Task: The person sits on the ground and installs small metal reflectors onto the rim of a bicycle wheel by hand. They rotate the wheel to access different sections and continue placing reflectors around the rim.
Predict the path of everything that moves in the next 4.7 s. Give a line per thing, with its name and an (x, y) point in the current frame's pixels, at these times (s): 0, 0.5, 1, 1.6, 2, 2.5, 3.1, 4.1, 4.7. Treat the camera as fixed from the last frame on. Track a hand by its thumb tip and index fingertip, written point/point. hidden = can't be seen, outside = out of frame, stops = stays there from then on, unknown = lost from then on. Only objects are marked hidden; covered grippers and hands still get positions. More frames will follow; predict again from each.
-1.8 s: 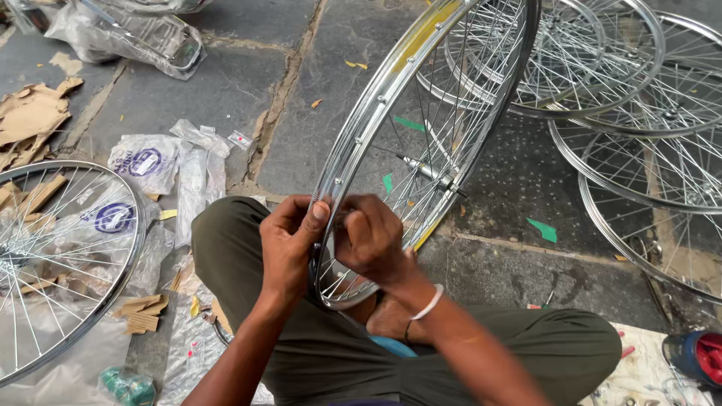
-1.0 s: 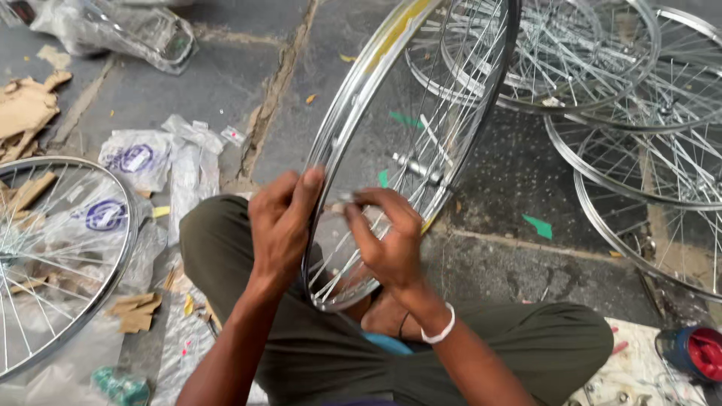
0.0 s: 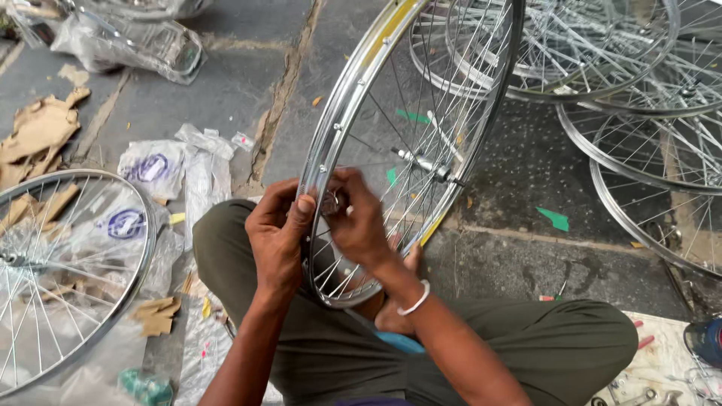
small round metal spoke key: (333, 202) (325, 203) (331, 201) (335, 216) (337, 212) (332, 206) (377, 190) (329, 214) (336, 210)
left hand: (304, 206)/(308, 195) (301, 194)/(307, 199) (305, 201)/(313, 195) (313, 209)/(327, 210) (311, 203)/(325, 207) (310, 202)/(315, 206) (315, 166)/(326, 205) (305, 202)/(313, 206) (311, 204)/(318, 208)
right hand: (334, 199)/(343, 176) (334, 213)/(332, 203) (323, 214)/(328, 201) (320, 217)/(337, 207) (325, 229)/(342, 203) (329, 218)/(330, 190) (363, 192)/(389, 170) (334, 231)/(337, 216) (329, 223)/(343, 204)

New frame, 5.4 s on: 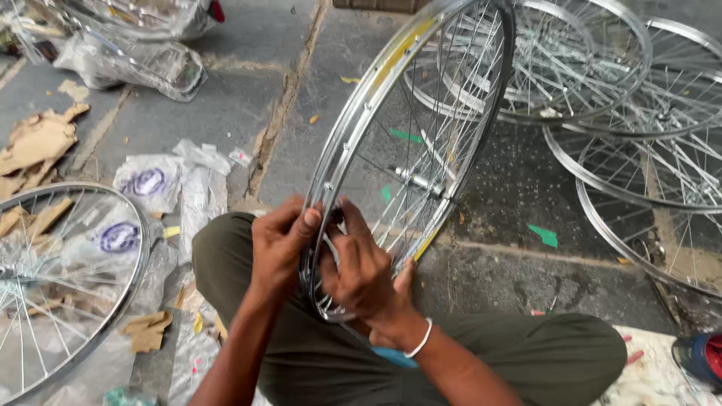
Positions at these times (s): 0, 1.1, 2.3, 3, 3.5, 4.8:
small round metal spoke key: (336, 215) (335, 225) (340, 223) (339, 236) (340, 230) hidden
left hand: (318, 211)/(327, 215) (303, 224)/(301, 243) (311, 230)/(313, 221) (322, 236)/(330, 232) (322, 223)/(327, 223) (310, 221)/(315, 231)
right hand: (334, 231)/(341, 216) (335, 232)/(346, 201) (325, 233)/(338, 209) (326, 244)/(339, 233) (331, 233)/(340, 219) (334, 259)/(326, 235)

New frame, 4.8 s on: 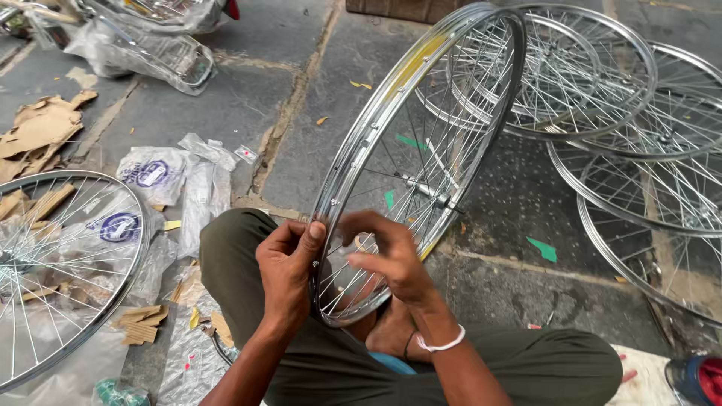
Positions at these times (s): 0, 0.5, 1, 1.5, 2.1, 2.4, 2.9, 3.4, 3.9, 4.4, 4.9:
small round metal spoke key: hidden (340, 235) (341, 233) (349, 228) (345, 225) (344, 224) (367, 208) (348, 208) (342, 214) (343, 218) (345, 209)
left hand: (314, 220)/(319, 231) (316, 229)/(321, 223) (316, 218)/(320, 239) (327, 228)/(342, 232) (331, 230)/(341, 233) (320, 219)/(320, 232) (335, 207)/(322, 236) (324, 206)/(318, 211) (322, 204)/(322, 209) (321, 206)/(319, 206) (322, 203)/(327, 191)
right hand: (338, 259)/(330, 235) (349, 234)/(348, 211) (351, 237)/(347, 227) (326, 242)/(342, 226) (346, 247)/(355, 223) (340, 236)/(339, 216) (363, 224)/(379, 195) (340, 220)/(347, 193) (348, 229)/(348, 224) (332, 201)/(342, 194) (337, 215)/(354, 199)

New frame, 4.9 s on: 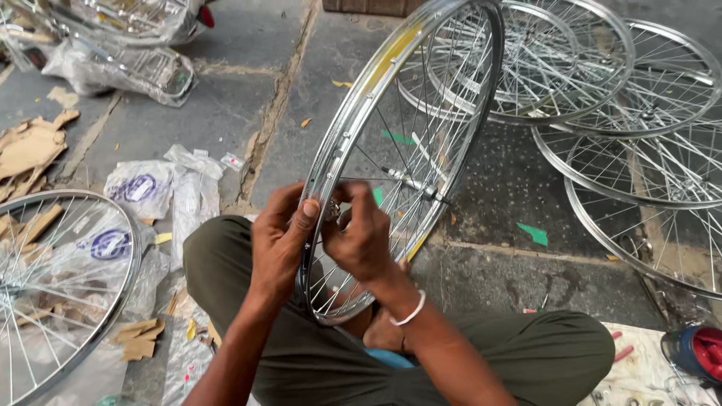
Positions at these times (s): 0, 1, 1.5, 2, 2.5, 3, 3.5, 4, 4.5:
small round metal spoke key: (334, 211) (336, 218) (349, 222) (340, 212) (366, 192) (354, 205) (341, 219) (344, 212) (346, 206)
left hand: (309, 206)/(315, 195) (315, 204)/(322, 204) (325, 216)/(338, 212) (316, 206)/(320, 218) (310, 193)/(316, 226) (313, 217)/(324, 223) (320, 216)/(330, 222) (318, 213)/(325, 224) (315, 203)/(306, 238)
right hand: (327, 217)/(343, 201) (331, 217)/(346, 195) (329, 227)/(343, 215) (330, 217)/(340, 200) (361, 203)/(372, 183) (336, 235)/(347, 213) (338, 236)/(343, 216) (334, 222)/(342, 209) (341, 218)/(347, 195)

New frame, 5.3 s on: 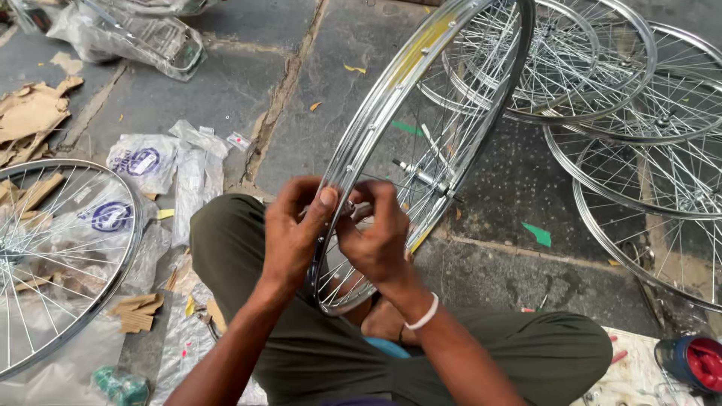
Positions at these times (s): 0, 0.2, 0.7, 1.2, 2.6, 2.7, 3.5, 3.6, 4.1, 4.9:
small round metal spoke key: (351, 208) (349, 215) (352, 214) hidden (354, 214) (357, 213) (353, 204) (356, 204) (374, 206) (337, 214)
left hand: (325, 198)/(327, 192) (340, 207)/(348, 204) (328, 197)/(330, 204) (339, 201)/(344, 205) (335, 198)/(344, 206) (334, 203)/(345, 204) (333, 194)/(342, 205) (333, 189)/(332, 208) (333, 193)/(319, 222) (315, 204)/(318, 202)
right hand: (336, 217)/(356, 200) (334, 218)/(352, 192) (344, 207)/(361, 200) (351, 220)/(363, 202) (345, 224)/(354, 208) (344, 217)/(358, 209) (344, 221)/(355, 188) (336, 231)/(330, 209) (376, 209)/(389, 186) (336, 228)/(335, 199)

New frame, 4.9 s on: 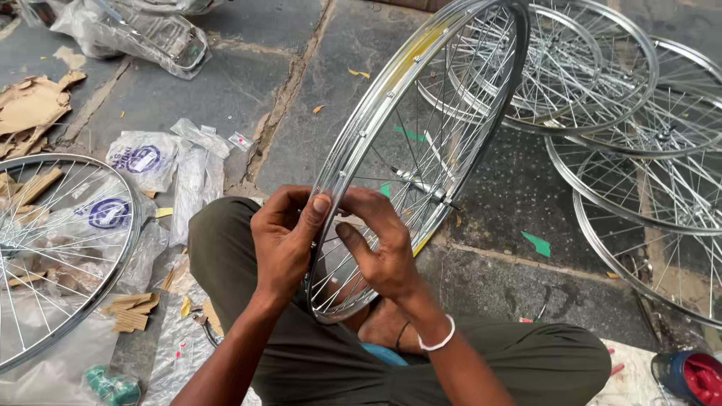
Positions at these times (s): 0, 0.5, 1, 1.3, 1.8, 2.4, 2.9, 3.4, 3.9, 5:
small round metal spoke key: (343, 212) hidden hidden hidden hidden (365, 205) (347, 217) (357, 206) (357, 205) (345, 216)
left hand: (321, 202)/(324, 199) (325, 196)/(327, 195) (339, 195)/(345, 194) (335, 203)/(343, 205) (340, 201)/(342, 203) (338, 168)/(337, 186) (323, 208)/(327, 216) (334, 192)/(341, 206) (337, 194)/(345, 207) (344, 244)/(321, 210)
right hand: (341, 226)/(341, 197) (344, 203)/(347, 187) (345, 214)/(351, 196) (351, 224)/(361, 205) (356, 219)/(364, 197) (360, 218)/(367, 203) (350, 242)/(335, 207) (356, 220)/(369, 181) (349, 216)/(367, 191) (356, 248)/(335, 208)

